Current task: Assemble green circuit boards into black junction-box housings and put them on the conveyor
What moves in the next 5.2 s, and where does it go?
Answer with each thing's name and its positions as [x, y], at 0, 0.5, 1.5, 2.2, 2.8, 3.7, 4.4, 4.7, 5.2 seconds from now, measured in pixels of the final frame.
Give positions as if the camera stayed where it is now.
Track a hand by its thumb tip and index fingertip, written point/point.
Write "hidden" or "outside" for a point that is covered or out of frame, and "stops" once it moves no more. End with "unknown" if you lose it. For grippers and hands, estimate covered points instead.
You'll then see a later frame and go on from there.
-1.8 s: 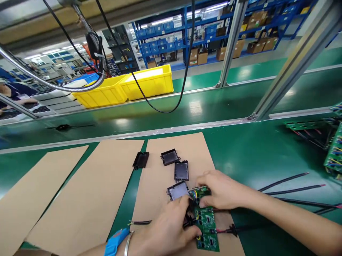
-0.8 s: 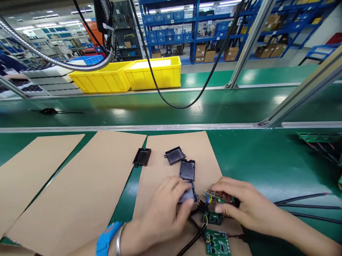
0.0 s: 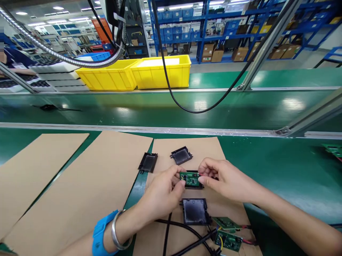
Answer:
green circuit board with black cables: [190, 178] [184, 174] [191, 173] [192, 174] [200, 172] [192, 172] [191, 169] [199, 171] [202, 177]
black junction-box housing: [192, 181] [190, 181] [190, 179] [190, 178] [195, 176] [193, 176] [192, 174] [198, 175] [200, 178]
left hand: [186, 183]/[188, 176] [190, 178]/[187, 173] [179, 175]/[186, 178] [173, 177]/[177, 182] [186, 188]/[193, 184] [186, 188]/[186, 191] [181, 190]/[198, 178] [186, 189]/[197, 182] [187, 191]/[199, 178]
right hand: [200, 179]/[200, 178] [195, 184]/[189, 176] [194, 181]/[192, 179] [189, 180]/[191, 177] [196, 190]/[195, 169] [209, 179]/[203, 180] [210, 179]/[204, 184] [211, 183]/[204, 184] [209, 178]/[205, 182]

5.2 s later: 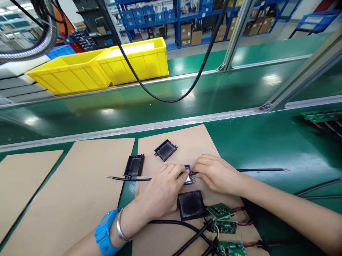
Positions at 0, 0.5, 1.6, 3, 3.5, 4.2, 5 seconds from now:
green circuit board with black cables: [186, 176] [168, 106] [132, 119] stops
green circuit board with black cables: [220, 211] [220, 211] [184, 207] [182, 205] [182, 206] [193, 200] [188, 200]
black junction-box housing: [186, 176] [168, 106] [132, 120] stops
black junction-box housing: [191, 205] [191, 205] [182, 207] [182, 206] [183, 207] [193, 200] [187, 201]
left hand: [178, 188]/[189, 172] [143, 117]/[144, 106] [181, 224]/[175, 196] [162, 215]/[171, 214] [170, 208]/[172, 209] [185, 221]/[196, 212] [184, 220]/[192, 218]
right hand: [200, 170]/[196, 174] [186, 105]/[182, 100] [191, 204]/[189, 205] [189, 198]/[188, 203] [177, 205]/[178, 191] [201, 215]/[195, 195] [210, 200]/[215, 209]

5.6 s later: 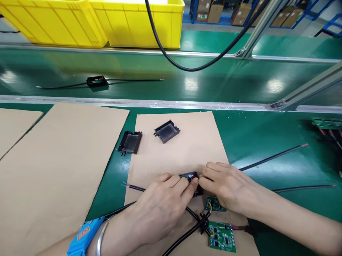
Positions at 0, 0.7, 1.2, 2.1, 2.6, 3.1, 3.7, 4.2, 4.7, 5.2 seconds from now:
green circuit board with black cables: [190, 181] [203, 187] [197, 125] [117, 66] stops
green circuit board with black cables: [216, 204] [216, 204] [216, 204] [209, 196] [180, 178] [181, 176] [175, 177] [179, 180] stops
black junction-box housing: [190, 183] [203, 189] [197, 125] [117, 66] stops
black junction-box housing: [167, 132] [167, 132] [167, 132] [193, 184] [179, 177] [181, 177] [175, 178] [179, 180] stops
left hand: [179, 204]/[196, 183] [184, 202]/[197, 182] [155, 137]/[159, 130] [205, 215]/[201, 174] [178, 188]/[177, 175] [168, 188]/[173, 167] [169, 189]/[166, 181] [166, 177]/[169, 179] [165, 181]/[168, 186] [160, 183]/[166, 181]
right hand: [211, 182]/[208, 192] [209, 178]/[208, 186] [218, 115]/[209, 116] [221, 191]/[218, 196] [191, 179]/[185, 181] [186, 170]/[183, 174] [187, 174]/[180, 178] [183, 173]/[181, 178] [182, 173]/[181, 178] [183, 172]/[184, 177]

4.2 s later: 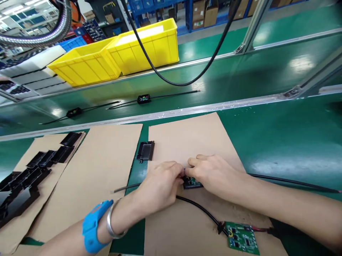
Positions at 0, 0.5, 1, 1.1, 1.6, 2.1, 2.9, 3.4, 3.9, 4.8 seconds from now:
green circuit board with black cables: [191, 181] [193, 179] [192, 179] [192, 180] [194, 180] [193, 175] [185, 173] [193, 177] [191, 184] [158, 87]
green circuit board with black cables: [242, 238] [242, 238] [242, 238] [242, 238] [242, 238] [242, 238] [242, 238] [242, 238] [242, 238] [232, 230]
black junction-box housing: [191, 181] [194, 177] [193, 180] [193, 180] [194, 182] [192, 175] [184, 173] [192, 177] [191, 185] [171, 82]
left hand: [178, 179]/[181, 180] [178, 182]/[181, 186] [174, 184]/[180, 182] [172, 184]/[181, 180] [176, 181]/[181, 180] [184, 190]/[202, 183] [185, 191]/[199, 182] [186, 195]/[200, 177] [174, 180]/[178, 182] [164, 110]/[167, 103]
right hand: [194, 174]/[193, 179] [193, 174]/[193, 179] [194, 174]/[196, 178] [190, 175]/[195, 173] [189, 181]/[192, 172] [217, 172]/[215, 177] [213, 175]/[214, 185] [212, 178]/[210, 180] [182, 184]/[184, 168] [244, 227]/[240, 220]

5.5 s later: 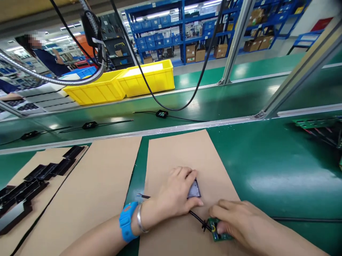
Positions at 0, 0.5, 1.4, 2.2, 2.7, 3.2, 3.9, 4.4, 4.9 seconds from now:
green circuit board with black cables: [220, 229] [192, 194] [194, 187] [194, 204] [196, 203] [188, 201] [187, 202] [189, 204] [189, 205]
black junction-box housing: [192, 188] [188, 182] [189, 185] [193, 203] [195, 201] [187, 200] [187, 201] [188, 201] [189, 203]
left hand: [204, 202]/[198, 172] [190, 198]/[190, 200] [175, 189]/[188, 177] [187, 217]/[185, 194] [190, 219]/[188, 192] [188, 214]/[185, 194] [188, 214]/[183, 197] stops
right hand: [224, 220]/[216, 223] [208, 191]/[194, 182] [199, 189]/[198, 185] [200, 198]/[200, 205] [198, 194]/[201, 201] [194, 196]/[193, 199] [195, 194]/[193, 198] [195, 194]/[193, 198] [191, 196]/[190, 200]

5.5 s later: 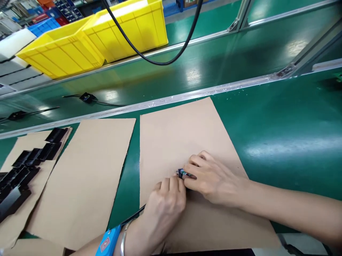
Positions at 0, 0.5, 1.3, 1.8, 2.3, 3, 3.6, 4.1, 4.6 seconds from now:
green circuit board with black cables: [185, 176] [186, 181] [193, 177] [192, 177] [192, 175] [197, 178] [192, 180] [184, 138] [148, 79]
black junction-box housing: [184, 176] [186, 180] [193, 177] [192, 178] [192, 177] [197, 178] [192, 180] [184, 138] [148, 80]
left hand: [170, 187]/[176, 189] [176, 188]/[182, 180] [186, 190]/[197, 183] [188, 192]/[196, 186] [186, 190]/[201, 175] [184, 191]/[201, 173] [176, 193]/[187, 176] [139, 143]/[144, 145] [91, 142]/[88, 134]
right hand: [190, 180]/[193, 186] [198, 181]/[187, 178] [223, 174]/[221, 180] [215, 174]/[206, 184] [214, 177]/[208, 183] [217, 174]/[206, 176] [217, 177]/[209, 172] [233, 118]/[226, 120] unknown

